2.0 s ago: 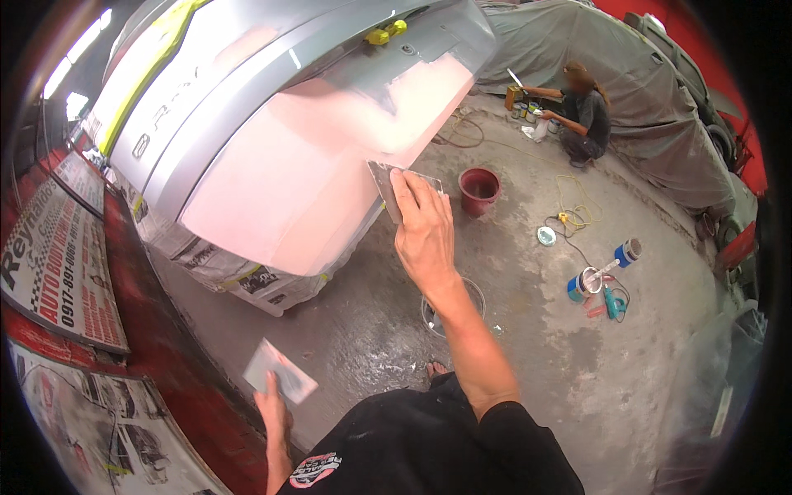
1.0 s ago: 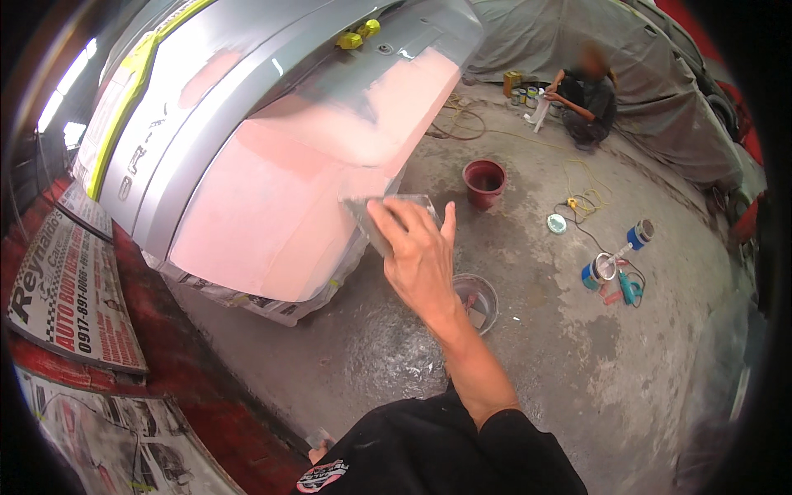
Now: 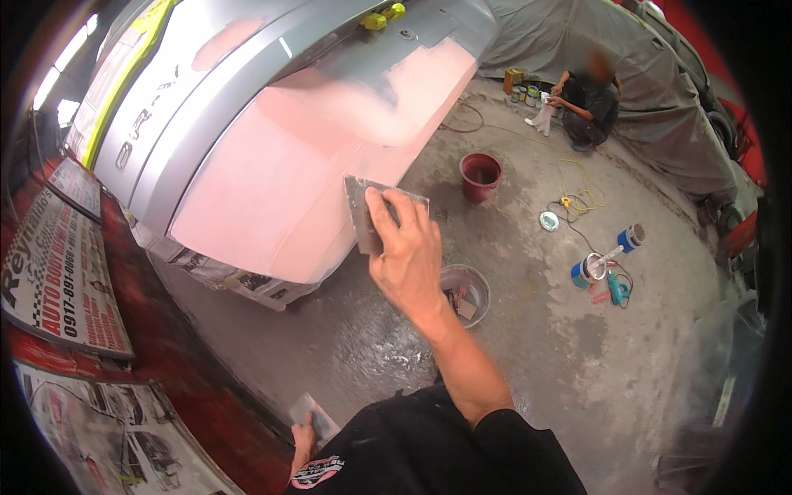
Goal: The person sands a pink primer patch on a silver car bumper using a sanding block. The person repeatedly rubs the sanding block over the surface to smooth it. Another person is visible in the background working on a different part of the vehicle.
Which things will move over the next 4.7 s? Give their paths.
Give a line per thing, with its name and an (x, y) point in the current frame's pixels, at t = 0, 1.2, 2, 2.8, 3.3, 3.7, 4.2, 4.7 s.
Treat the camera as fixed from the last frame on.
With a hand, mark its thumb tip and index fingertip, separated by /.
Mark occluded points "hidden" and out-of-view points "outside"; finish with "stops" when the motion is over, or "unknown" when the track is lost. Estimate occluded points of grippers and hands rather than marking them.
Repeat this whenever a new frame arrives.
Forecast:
metal putty spreader blade: (371, 208) (341, 336) (398, 163) (286, 338) (425, 216) (384, 162) (302, 277) (374, 171)
metal plate smeared with pink filler: (313, 418) (271, 351) (308, 396) (274, 369) (272, 354) (293, 371) (281, 379) (281, 381)
left hand: (309, 412)/(310, 418) (266, 358)/(272, 341) (301, 393)/(305, 393) (262, 368)/(271, 355) (260, 356)/(263, 337) (283, 372)/(285, 357) (272, 378)/(275, 363) (271, 380)/(275, 366)
right hand: (390, 238)/(376, 191) (377, 362)/(336, 337) (423, 190)/(405, 156) (318, 364)/(295, 324) (440, 231)/(418, 187) (404, 187)/(386, 148) (323, 311)/(306, 258) (394, 196)/(379, 158)

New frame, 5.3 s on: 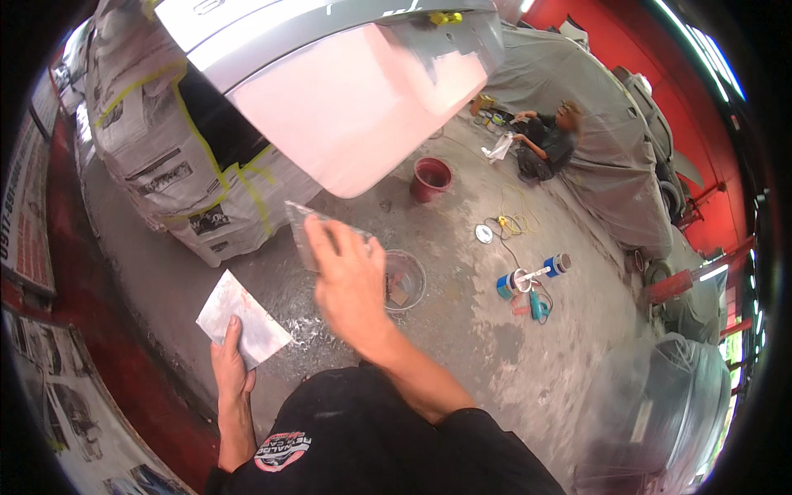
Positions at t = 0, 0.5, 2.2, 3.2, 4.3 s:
metal putty spreader blade: (312, 231) (423, 121) (446, 147) (411, 146) (428, 171)
metal plate smeared with pink filler: (243, 321) (251, 314) (250, 298) (266, 304) (273, 298)
left hand: (235, 318)/(235, 304) (242, 312)/(242, 300) (233, 297)/(243, 291) (255, 302)/(264, 299) (259, 295)/(268, 284)
right hand: (333, 263)/(318, 217) (435, 140)/(429, 113) (454, 171)/(445, 144) (419, 176)/(420, 136) (442, 198)/(434, 174)

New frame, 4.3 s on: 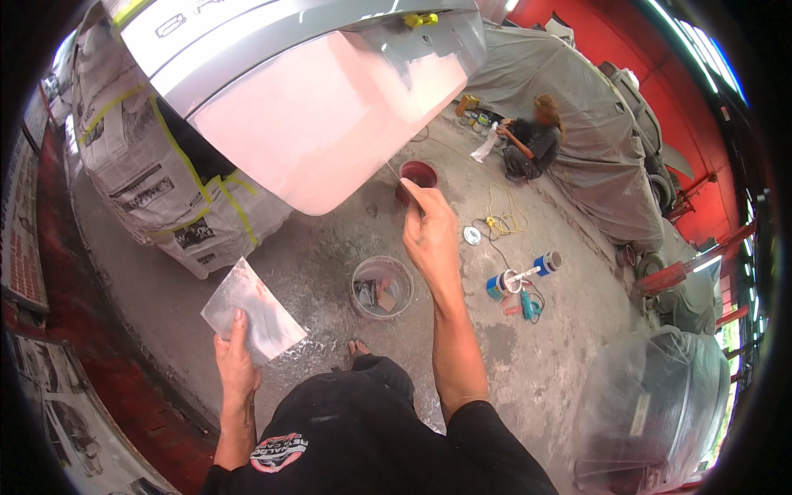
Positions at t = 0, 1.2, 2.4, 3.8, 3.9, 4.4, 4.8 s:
metal putty spreader blade: (401, 181) (407, 148) (258, 272) (342, 320) (359, 277) (387, 128) (318, 183)
metal plate smeared with pink filler: (252, 313) (257, 305) (226, 316) (264, 293) (238, 297) (242, 321) (237, 327)
left hand: (238, 311)/(247, 300) (239, 299)/(251, 283) (209, 312)/(219, 296) (254, 295)/(256, 280) (225, 295)/(229, 277) (232, 318)/(232, 303) (229, 324)/(228, 309)
right hand: (416, 207)/(408, 183) (417, 176)/(409, 137) (291, 308)/(276, 271) (385, 330)/(366, 314) (399, 302)/(379, 276) (389, 163)/(399, 125) (333, 222)/(327, 166)

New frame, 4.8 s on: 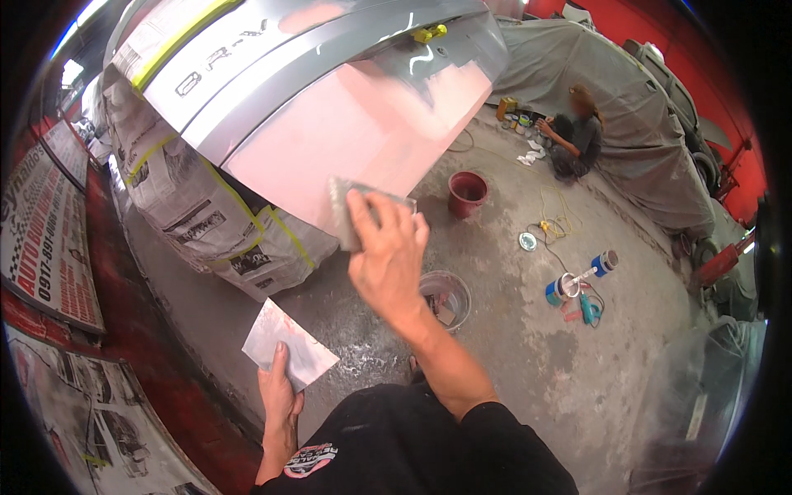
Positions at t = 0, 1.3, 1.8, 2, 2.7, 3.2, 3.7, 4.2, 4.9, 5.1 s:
metal putty spreader blade: (353, 210) (325, 280) (458, 175) (445, 177) (357, 300) (448, 326) (469, 373) (482, 401) (549, 241) (580, 210)
metal plate smeared with pink filler: (288, 346) (287, 350) (291, 355) (294, 357) (310, 379) (430, 368) (459, 398) (477, 417) (548, 274) (572, 246)
left hand: (280, 344)/(280, 331) (277, 348)/(280, 336) (284, 354)/(284, 342) (286, 354)/(284, 342) (303, 377)/(298, 366) (426, 369)/(420, 359) (391, 471)/(380, 482) (480, 411)/(474, 421) (550, 272)/(542, 268) (576, 246)/(567, 242)
right hand: (371, 246)/(359, 193) (340, 316)/(326, 270) (456, 188)/(464, 180) (440, 187)/(445, 170) (368, 315)/(358, 298) (520, 327)/(510, 304) (720, 358)/(728, 363) (730, 269)/(731, 274) (689, 220)/(675, 218) (611, 215)/(597, 211)

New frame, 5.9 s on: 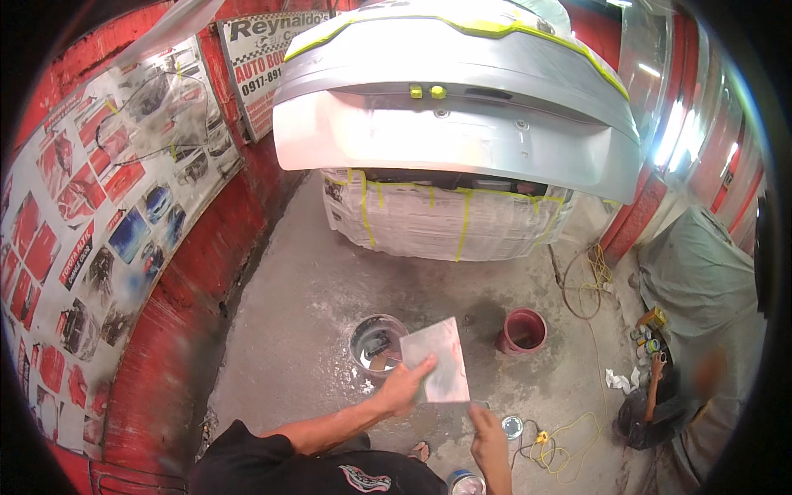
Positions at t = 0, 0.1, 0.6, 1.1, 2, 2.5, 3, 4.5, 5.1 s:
metal putty spreader blade: (489, 406) (495, 411) (443, 411) (456, 361) (474, 379) (463, 383) (420, 366) (414, 357) (485, 336)
metal plate smeared with pink filler: (436, 361) (432, 355) (446, 346) (439, 349) (439, 344) (429, 332) (429, 311) (416, 319) (435, 372)
left hand: (426, 353)/(435, 352) (419, 345)/(429, 348) (427, 353)/(443, 370) (431, 355)/(425, 381) (436, 345)/(446, 344) (425, 327)/(436, 330) (412, 315)/(426, 336) (399, 318)/(414, 338) (424, 380)/(439, 363)
right hand: (483, 426)/(476, 405) (493, 424)/(494, 403) (442, 417)/(446, 395) (455, 398)/(453, 379) (493, 373)/(477, 368) (476, 404)/(472, 394) (431, 394)/(431, 360) (417, 394)/(421, 370) (497, 343)/(495, 339)

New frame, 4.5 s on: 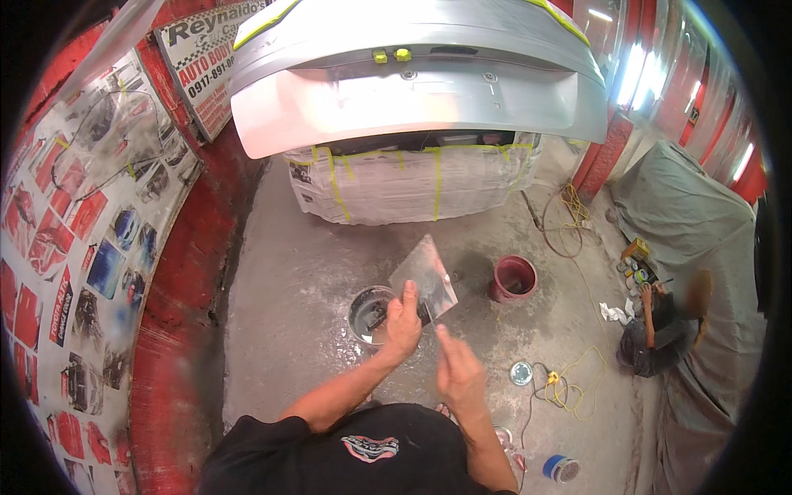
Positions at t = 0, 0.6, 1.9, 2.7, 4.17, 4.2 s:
metal putty spreader blade: (432, 319) (495, 285) (487, 309) (479, 321) (477, 358) (463, 359)
metal plate smeared with pink filler: (423, 281) (454, 330) (465, 346) (419, 317) (428, 343) (422, 347)
left hand: (408, 283)/(425, 300) (445, 340)/(457, 320) (450, 357)/(469, 340) (411, 317)/(419, 319) (421, 346)/(428, 349) (418, 354)/(426, 357)
right hand: (442, 356)/(442, 331) (508, 289)/(503, 286) (497, 303)/(472, 297) (478, 336)/(483, 324) (480, 373)/(481, 363) (470, 375)/(472, 363)

